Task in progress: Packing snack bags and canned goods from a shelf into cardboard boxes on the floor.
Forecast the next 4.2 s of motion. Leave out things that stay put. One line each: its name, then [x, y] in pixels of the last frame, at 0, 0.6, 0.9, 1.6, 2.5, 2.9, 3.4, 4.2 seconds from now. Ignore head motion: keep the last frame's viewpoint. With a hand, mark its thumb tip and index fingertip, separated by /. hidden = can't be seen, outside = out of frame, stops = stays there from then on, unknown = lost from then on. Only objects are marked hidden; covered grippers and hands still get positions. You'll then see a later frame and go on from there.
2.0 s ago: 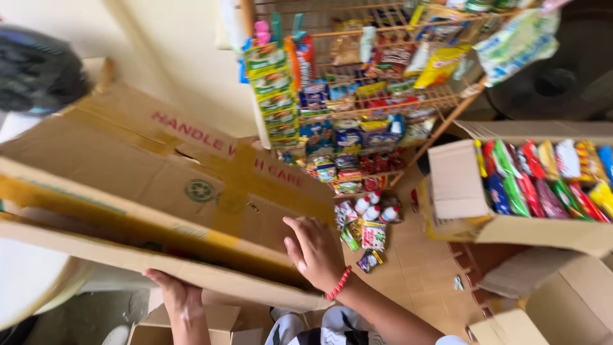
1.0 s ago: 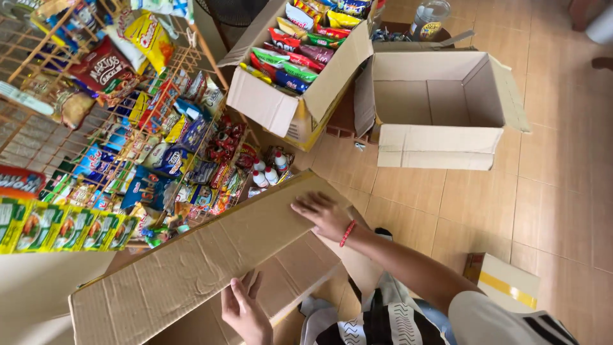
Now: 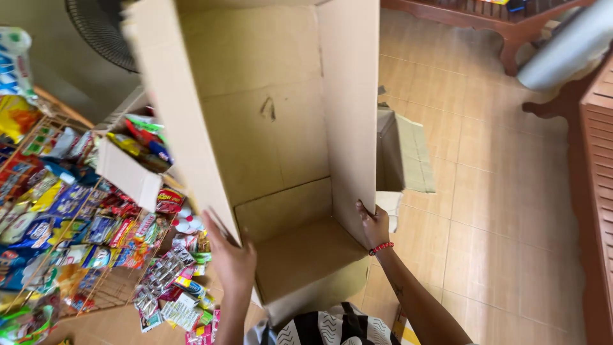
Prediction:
long brown cardboard box: [268, 153] [281, 183] hidden hidden [334, 174] [338, 170] [338, 173] [354, 171]
smaller pale cardboard box: [397, 163] [397, 163] [373, 178] [435, 246] [430, 287] [411, 258] [396, 260] [396, 260]
left hand: [248, 227]/[208, 209] [224, 245]/[215, 233] unknown
right hand: [358, 203]/[358, 209] [360, 201]/[351, 204] [351, 191]/[344, 200] [388, 255]/[381, 249] [405, 279]/[400, 272] [391, 256]/[383, 254] [383, 197]/[394, 196] [364, 223]/[377, 221]

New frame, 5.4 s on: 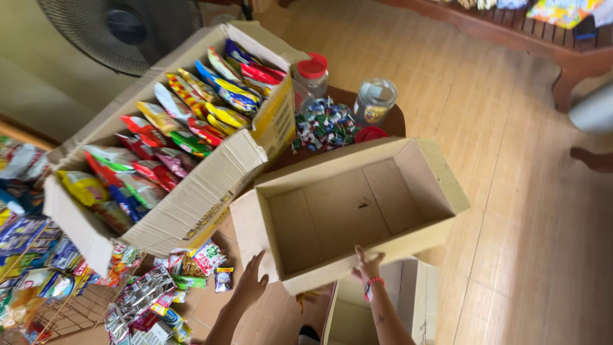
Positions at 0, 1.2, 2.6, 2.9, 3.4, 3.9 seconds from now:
long brown cardboard box: [350, 213] [337, 233] stops
left hand: [267, 279]/[263, 252] [74, 291]/[74, 269] [51, 261]/[49, 242] outside outside outside
right hand: [356, 249]/[384, 254] [101, 251]/[89, 230] [63, 219]/[57, 213] outside outside outside

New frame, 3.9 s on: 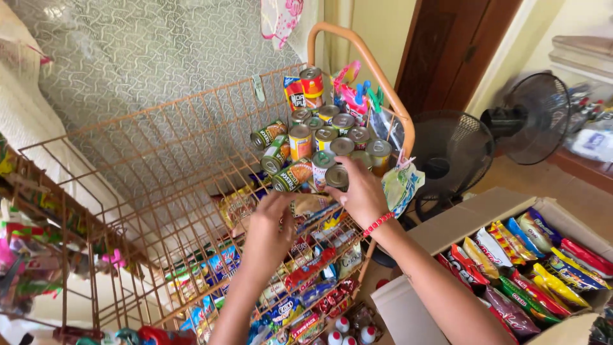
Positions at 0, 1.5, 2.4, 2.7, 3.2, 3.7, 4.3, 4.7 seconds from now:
dark green can with gold lid: [337, 178] [291, 208] [497, 335] outside outside outside outside outside
white can with teal lid: [323, 167] [335, 169] outside outside outside outside outside [528, 327]
left hand: [288, 211]/[296, 194] [304, 225]/[276, 195] outside/[525, 338] outside outside outside outside/[548, 337] outside/[544, 340]
right hand: [329, 188]/[338, 157] [318, 188]/[334, 153] outside outside outside outside outside [517, 332]/[529, 326]

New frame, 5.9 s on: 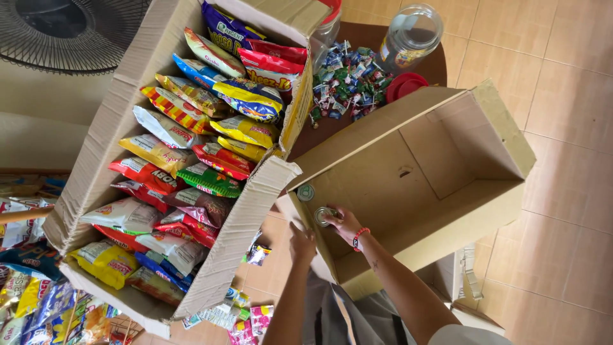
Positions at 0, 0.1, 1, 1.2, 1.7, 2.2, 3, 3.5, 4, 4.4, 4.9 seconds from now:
long brown cardboard box: [402, 192] [404, 190] [397, 191] [396, 189] [408, 216] [393, 196] [377, 243] stops
cardboard box filled with snack bags: [187, 163] [187, 163] [187, 163] [187, 163] [187, 163] [187, 163] [187, 163] [187, 163] [194, 192] [179, 197] [163, 208]
dark green can with gold lid: [325, 217] [320, 217] [301, 169] stops
left hand: [313, 232]/[289, 219] [312, 235]/[295, 223] [295, 228]/[284, 212] [302, 238]/[285, 215] [306, 235]/[296, 204] [290, 219]/[284, 200] [297, 263]/[295, 242] outside [85, 280]/[32, 271] [80, 303]/[39, 284] [65, 312]/[21, 290]
right hand: [324, 216]/[326, 205] [320, 216]/[322, 205] [328, 223]/[328, 213] [374, 270]/[363, 247] [374, 279]/[354, 266] [334, 234]/[322, 223] [316, 247]/[311, 227] [118, 340]/[98, 332] [186, 253]/[215, 229] [195, 256]/[227, 228] [187, 251]/[210, 226]

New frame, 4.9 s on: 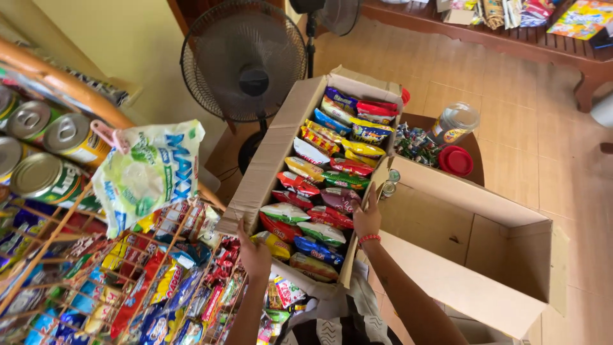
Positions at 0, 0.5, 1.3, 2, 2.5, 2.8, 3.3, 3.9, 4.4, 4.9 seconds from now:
long brown cardboard box: [460, 244] [460, 244] [460, 244] [458, 227] [447, 216] [450, 223] stops
cardboard box filled with snack bags: [321, 182] [321, 178] [345, 165] stops
left hand: [259, 243]/[239, 218] [260, 231]/[240, 211] [415, 242]/[411, 241] [391, 241]/[390, 237] [379, 247]/[378, 236] [385, 248]/[384, 234] [415, 234]/[413, 221] [9, 344]/[19, 309] outside outside
right hand: [354, 201]/[375, 181] [352, 194]/[372, 177] [417, 235]/[419, 227] [497, 287]/[492, 278] [489, 267]/[486, 262] [485, 271]/[477, 259] [420, 198]/[404, 186] [182, 280]/[162, 280] outside outside

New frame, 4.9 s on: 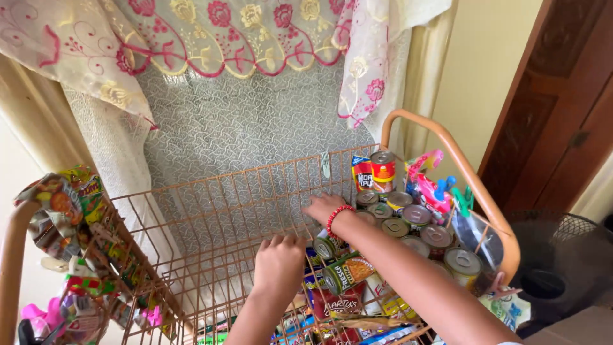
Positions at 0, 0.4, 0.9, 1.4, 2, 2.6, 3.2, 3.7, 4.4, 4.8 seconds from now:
green pull-tab can: [324, 212] [319, 216] [305, 235] [314, 241] [360, 290] outside outside outside outside outside
green pull-tab can: [328, 245] [328, 245] [328, 245] [371, 262] [463, 297] outside outside outside outside outside
left hand: [295, 257]/[299, 247] [305, 249]/[285, 208] [323, 251]/[283, 212] [330, 252]/[295, 216] [386, 318]/[357, 255] outside outside outside outside outside
right hand: [314, 215]/[305, 214] [325, 228]/[324, 216] [336, 245]/[326, 223] [337, 255]/[320, 233] [470, 332]/[452, 272] outside outside outside outside outside

